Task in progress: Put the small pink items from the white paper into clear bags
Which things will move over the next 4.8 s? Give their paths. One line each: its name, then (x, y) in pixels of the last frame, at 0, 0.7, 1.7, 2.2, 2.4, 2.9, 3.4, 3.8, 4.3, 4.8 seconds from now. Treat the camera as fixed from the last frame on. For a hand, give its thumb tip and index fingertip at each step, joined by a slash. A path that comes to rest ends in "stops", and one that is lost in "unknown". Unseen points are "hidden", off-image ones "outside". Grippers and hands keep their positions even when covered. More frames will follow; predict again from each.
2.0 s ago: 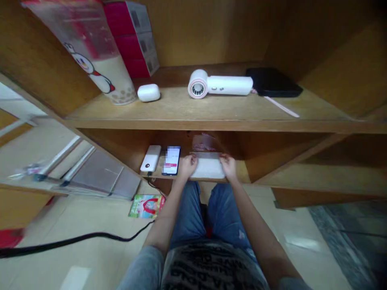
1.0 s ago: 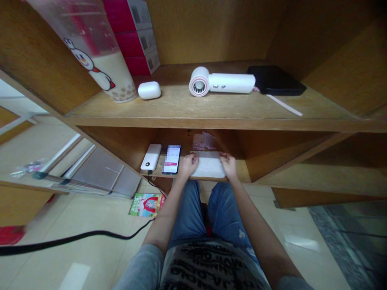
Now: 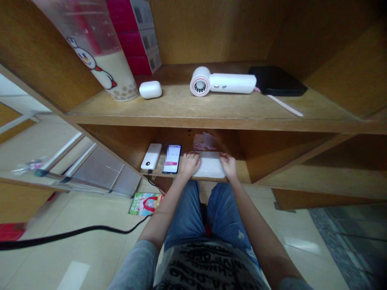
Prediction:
small clear plastic bag: hidden (207, 146) (207, 151) (209, 159) (208, 160) (207, 163) (209, 164) (213, 160) (210, 163) (213, 158)
left hand: (200, 158)/(200, 157) (214, 155)/(216, 152) (197, 151)/(196, 147) (211, 159)/(210, 160) (210, 159)/(210, 161) (209, 160)/(206, 162) (211, 162)/(210, 166) (210, 161)/(208, 166) (206, 160)/(205, 165) (187, 158)/(179, 151)
right hand: (220, 157)/(219, 156) (220, 156)/(218, 156) (216, 155)/(214, 156) (209, 161)/(210, 162) (207, 163)/(207, 163) (207, 164)/(207, 163) (209, 165)/(209, 167) (221, 159)/(219, 159) (208, 167)/(205, 164) (214, 161)/(210, 158)

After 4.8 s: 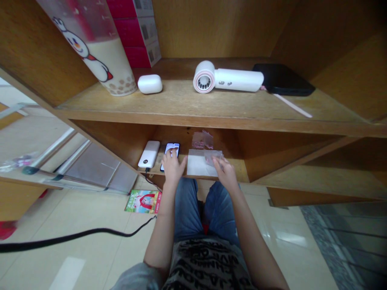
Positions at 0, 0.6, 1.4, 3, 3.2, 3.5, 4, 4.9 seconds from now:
small clear plastic bag: (213, 158) (210, 159) (207, 159) (203, 153) (202, 153) (189, 150) (180, 157) (180, 159)
left hand: (186, 156)/(178, 149) (175, 155)/(162, 146) (175, 152)/(166, 144) (198, 151)/(200, 147) (193, 150)/(197, 148) (183, 155)/(183, 151) (186, 168)/(182, 163) (210, 145)/(211, 146)

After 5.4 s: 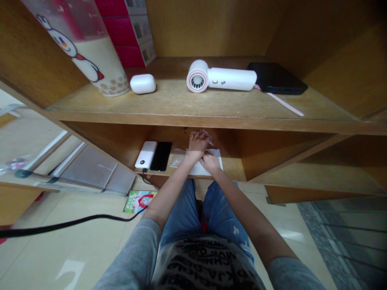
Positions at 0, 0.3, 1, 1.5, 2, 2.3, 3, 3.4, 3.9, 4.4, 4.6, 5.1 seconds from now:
small clear plastic bag: (204, 139) (200, 141) (188, 153) (190, 155) (189, 154) (192, 156) (194, 160) (196, 159) (197, 159) (196, 157) (193, 155) (193, 153)
left hand: (208, 141)/(209, 141) (195, 140)/(196, 139) (180, 155)/(180, 156) (180, 156)/(181, 157) (178, 155)/(180, 157) (184, 156)/(182, 154) (196, 157)/(197, 159) (196, 159)/(197, 162) (193, 160)/(194, 164) (193, 157)/(194, 161) (193, 157)/(194, 160) (196, 160)/(199, 160)
right hand: (200, 157)/(202, 157) (200, 156)/(201, 156) (202, 159)/(202, 158) (203, 158)/(202, 157) (199, 153)/(199, 157) (199, 154)/(199, 155) (196, 158)/(195, 160) (200, 158)/(199, 160) (202, 155)/(201, 157) (201, 154)/(200, 152) (199, 156)/(195, 156) (191, 156)/(191, 157)

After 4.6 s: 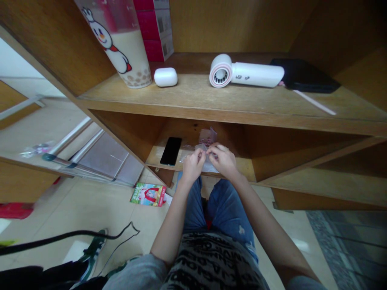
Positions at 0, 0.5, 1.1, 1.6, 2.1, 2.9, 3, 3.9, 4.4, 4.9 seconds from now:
small clear plastic bag: (205, 151) (204, 150) (209, 149) (209, 149) (206, 149) (199, 146) (191, 146) (186, 153) (187, 149) (187, 149)
left hand: (204, 153)/(206, 156) (208, 156)/(211, 157) (201, 150)/(199, 148) (205, 151)/(203, 147) (203, 150)/(200, 144) (189, 148)/(190, 144) (187, 151)/(186, 146) (192, 163)/(184, 155) (198, 157)/(195, 150) (192, 153)/(186, 144)
right hand: (211, 153)/(206, 152) (203, 152)/(202, 154) (221, 141)/(211, 148) (218, 143)/(211, 146) (215, 145)/(211, 151) (215, 147)/(217, 156) (218, 146)/(219, 155) (213, 152)/(214, 155) stops

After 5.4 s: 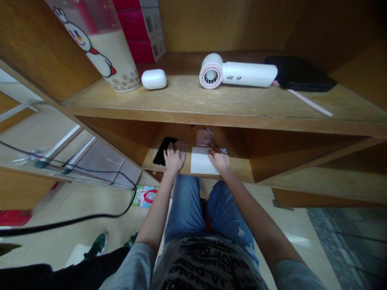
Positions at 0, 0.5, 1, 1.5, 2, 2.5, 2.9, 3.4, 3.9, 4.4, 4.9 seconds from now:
small clear plastic bag: hidden hidden (206, 138) (206, 139) (200, 145) (196, 154) (200, 155) (202, 154) (207, 157) (205, 159) (203, 158)
left hand: (185, 153)/(179, 144) (193, 149)/(189, 139) (213, 145)/(212, 142) (214, 140)/(213, 137) (192, 147)/(191, 145) (185, 149)/(183, 148) (184, 150)/(182, 147) (190, 149)/(188, 147) (210, 152)/(208, 153) (206, 154)/(205, 154) (205, 156)/(204, 157)
right hand: (210, 153)/(211, 154) (210, 153)/(211, 153) (210, 154)/(211, 148) (210, 154)/(210, 149) (210, 152)/(211, 154) (211, 148)/(212, 150) (214, 143)/(212, 149) (210, 152)/(211, 155) (207, 156)/(207, 155) (205, 152)/(205, 155) (206, 155)/(205, 158)

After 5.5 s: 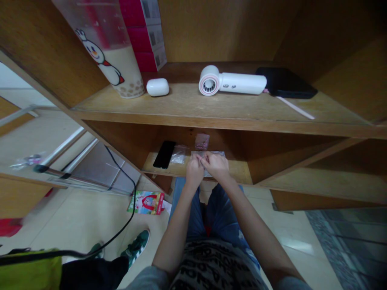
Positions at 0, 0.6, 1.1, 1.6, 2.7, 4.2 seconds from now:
small clear plastic bag: (201, 160) (204, 158) (204, 158) (206, 156) (204, 156) (180, 153)
left hand: (198, 158)/(201, 160) (201, 157)/(202, 158) (199, 158)/(199, 156) (193, 155)/(198, 153) (199, 153)/(199, 150) (192, 166)/(181, 156)
right hand: (203, 158)/(205, 160) (208, 158)/(205, 156) (205, 154)/(203, 155) (216, 152)/(209, 152) (214, 151)/(210, 159) (210, 156)/(211, 156)

